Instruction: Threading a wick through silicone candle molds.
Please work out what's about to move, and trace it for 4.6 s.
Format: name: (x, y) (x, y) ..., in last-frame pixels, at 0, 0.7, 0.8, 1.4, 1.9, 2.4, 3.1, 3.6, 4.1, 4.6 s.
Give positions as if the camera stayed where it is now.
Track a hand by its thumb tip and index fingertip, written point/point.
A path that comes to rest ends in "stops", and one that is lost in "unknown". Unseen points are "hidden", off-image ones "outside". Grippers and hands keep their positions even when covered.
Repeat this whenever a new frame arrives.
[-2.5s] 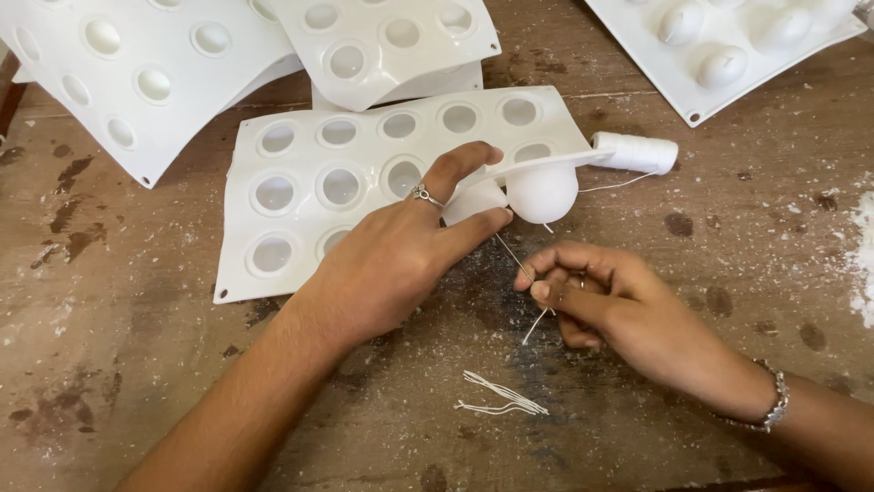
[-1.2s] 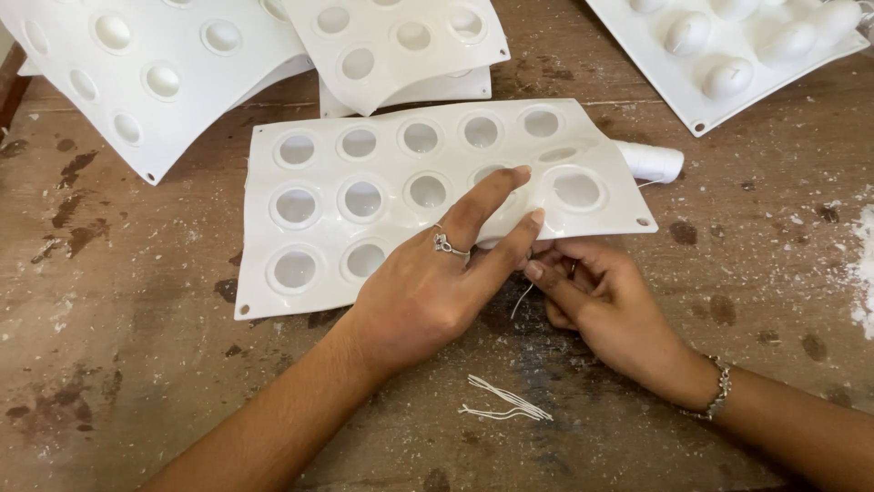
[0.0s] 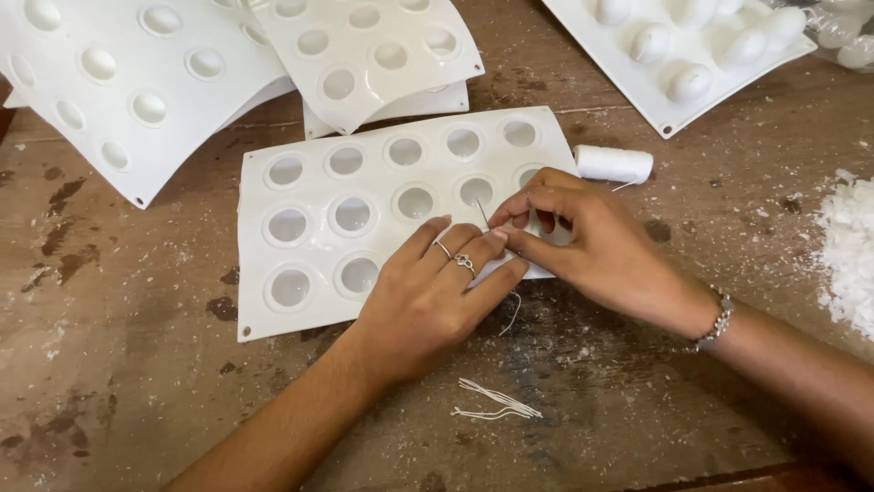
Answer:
long metal needle: (483, 215) (513, 186) (515, 185) (521, 180) hidden hidden (511, 228) (511, 232) (511, 235) (515, 214)
short white wick: (513, 314) (530, 131) (532, 129) (535, 119) (519, 204) (504, 281) (494, 273) (489, 269) hidden hidden
left hand: (494, 280)/(514, 255) (498, 278)/(494, 239) (497, 283)/(496, 244) (507, 282)/(506, 234) (515, 263)/(498, 226) (491, 225)/(472, 192) (493, 328)/(452, 293) (455, 306)/(467, 259) (471, 284)/(477, 256) (473, 268)/(473, 248)
right hand: (509, 241)/(504, 224) (518, 164)/(518, 166) (523, 157)/(523, 161) (537, 148)/(533, 145) (612, 107)/(595, 104) (562, 213)/(566, 214) (508, 256)/(495, 237) (530, 248)/(549, 254) (518, 259)/(514, 234) (505, 247)/(513, 229)

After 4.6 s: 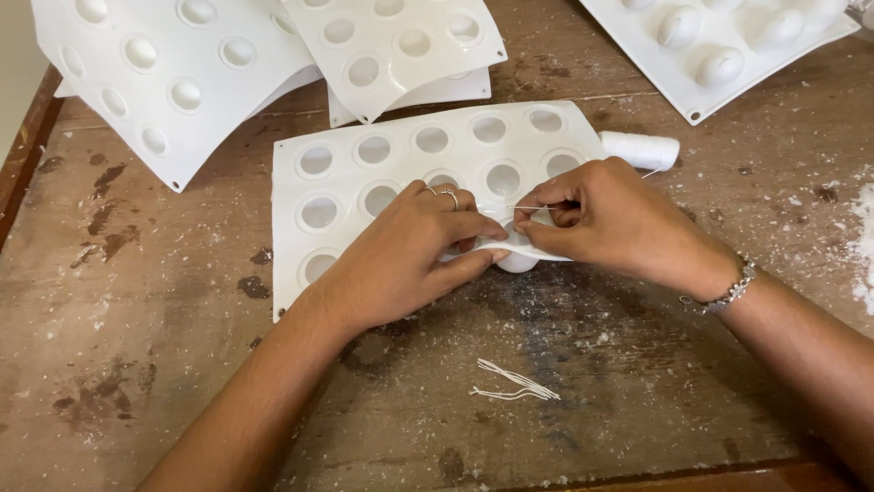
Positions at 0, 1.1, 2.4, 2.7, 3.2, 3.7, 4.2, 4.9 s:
long metal needle: (535, 208) (525, 197) (506, 166) (507, 171) (507, 168) (511, 163) (499, 264) (480, 416)
bunch of cut white wicks: (518, 383) (518, 383) (482, 366) (482, 371) (501, 369) (502, 361) (519, 390) (497, 381)
left hand: (494, 256)/(494, 238) (499, 235)/(501, 226) (497, 207)/(514, 196) (499, 211)/(520, 203) (498, 208)/(519, 203) (496, 205)/(521, 196) (475, 358)/(490, 370) (425, 384)/(454, 410)
right hand: (526, 239)/(533, 222) (520, 217)/(527, 210) (506, 396)/(516, 381) (505, 395)/(511, 379) (508, 357)/(508, 347) (511, 362)/(496, 341) (507, 353)/(514, 347) (504, 357)/(508, 348)

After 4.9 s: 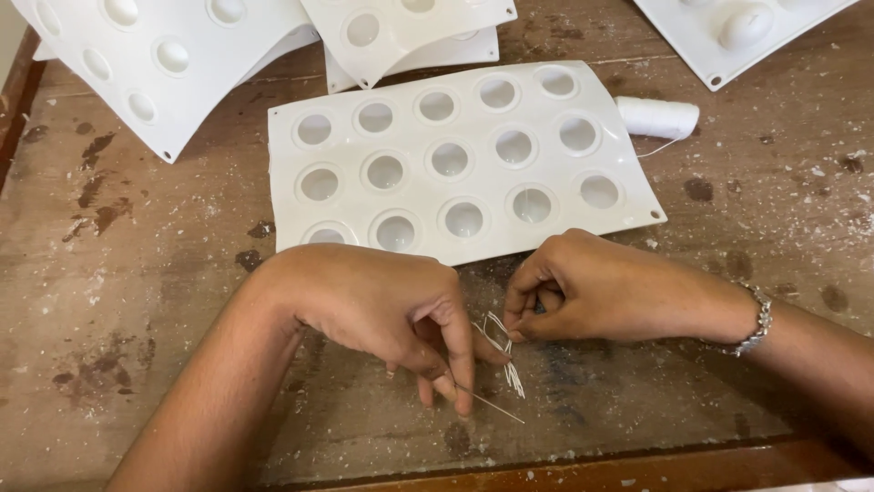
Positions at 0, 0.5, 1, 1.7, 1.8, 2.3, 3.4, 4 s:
long metal needle: (492, 405) (489, 391) (498, 355) (556, 130) (560, 155) hidden (452, 132) (488, 151)
short white wick: (497, 324) (540, 323) (589, 286) (581, 241) (582, 246) hidden (538, 190) (570, 187)
bunch of cut white wicks: (509, 366) (502, 348) (517, 362) stops
left hand: (433, 372)/(464, 399) (428, 364)/(457, 385) (453, 308)/(465, 316) (540, 193)/(551, 177) (543, 204)/(553, 185) (538, 199)/(540, 181) (470, 141)/(479, 131) (466, 126)/(335, 18)
right hand: (516, 340)/(520, 329) (557, 324)/(579, 326) (583, 284)/(580, 281) (577, 221)/(564, 215) (578, 225)/(561, 215) (550, 233)/(536, 191) (556, 196)/(544, 187) (564, 209)/(553, 189)

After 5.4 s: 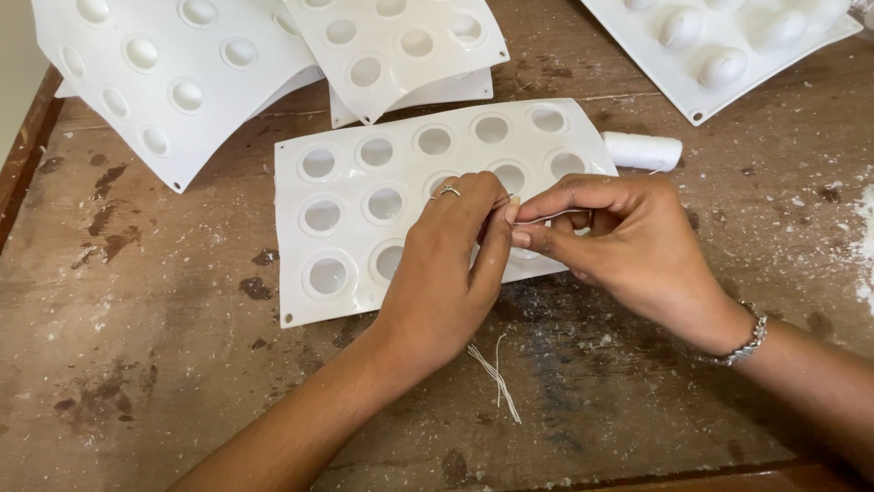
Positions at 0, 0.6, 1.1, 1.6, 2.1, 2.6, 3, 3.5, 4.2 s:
long metal needle: (508, 200) (529, 204) (529, 209) (537, 217) (537, 220) (539, 221) (538, 221) (536, 218) hidden
short white wick: (549, 216) (587, 202) (582, 209) (588, 219) (588, 219) (585, 222) (584, 221) (575, 217) (537, 233)
left hand: (511, 212)/(494, 220) (518, 231)/(542, 223) (531, 225)/(568, 245) (542, 235)/(578, 257) (540, 237)/(568, 257) (540, 243)/(567, 255) (536, 245)/(559, 257) (520, 252)/(547, 244) (494, 291)/(507, 256)
right hand: (530, 234)/(525, 220) (566, 203)/(561, 199) (567, 209)/(562, 197) (565, 215)/(566, 209) (561, 220)/(562, 212) (562, 222)/(564, 213) (556, 225)/(559, 212) (559, 224)/(557, 209) (552, 247)/(558, 225)

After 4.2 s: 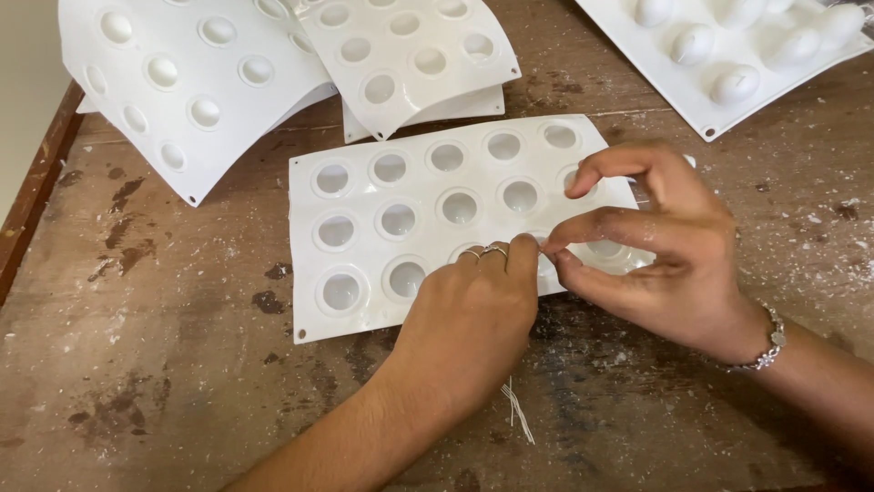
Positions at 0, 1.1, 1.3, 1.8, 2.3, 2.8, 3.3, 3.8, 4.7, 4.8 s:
short white wick: (542, 243) hidden hidden (542, 247) (542, 258) (543, 262) (546, 257) (548, 245) (532, 277) (533, 279)
left hand: (499, 301)/(513, 266) (502, 310)/(519, 261) (496, 304)/(512, 265) (497, 305)/(512, 259) (526, 289)/(539, 270) (527, 280)/(546, 285) (524, 283)/(546, 291) (522, 281)/(518, 287) (525, 276)/(515, 307) (527, 282)/(518, 311)
right hand: (558, 258)/(564, 235) (557, 257)/(551, 234) (557, 266)/(546, 241) (546, 266)/(541, 231) (564, 261)/(547, 231) (571, 253)/(559, 231) (575, 247)/(558, 227) (568, 259)/(543, 229) (556, 282)/(552, 263) (557, 286)/(550, 267)

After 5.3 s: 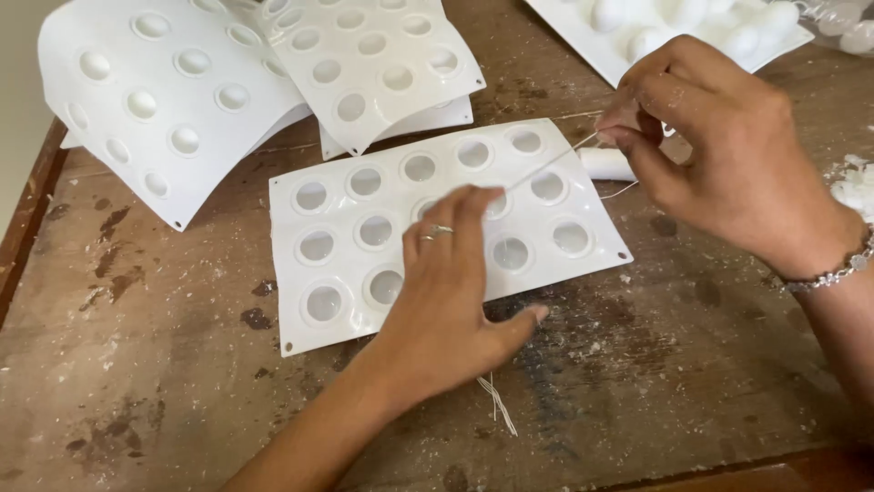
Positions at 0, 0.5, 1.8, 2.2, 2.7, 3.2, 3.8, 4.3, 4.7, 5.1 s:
white silicone sphere mold: (437, 223) (443, 226) (438, 225) (437, 225) (419, 191) (421, 193) (422, 192) (424, 193) stops
long metal needle: (549, 163) (549, 221) (547, 218) (544, 232) (541, 251) (542, 245) stops
short white wick: (609, 128) hidden hidden hidden (580, 330) (580, 315) (585, 314) (590, 307) stops
left hand: (536, 314)/(488, 187) (531, 302)/(483, 182) (511, 299)/(506, 197) (490, 266)/(498, 189) (417, 171)/(438, 178) (422, 173)/(441, 182) (425, 173)/(448, 185) (427, 174)/(451, 187) (429, 176)/(453, 195) (443, 183)/(463, 206)
right hand: (620, 131)/(627, 121) (605, 226)/(596, 208) (611, 237)/(593, 218) (641, 214)/(608, 203) (580, 295)/(543, 272) (582, 286)/(547, 268) (590, 282)/(550, 262) (581, 276)/(551, 261) (597, 274)/(561, 263) (589, 268)/(559, 259)

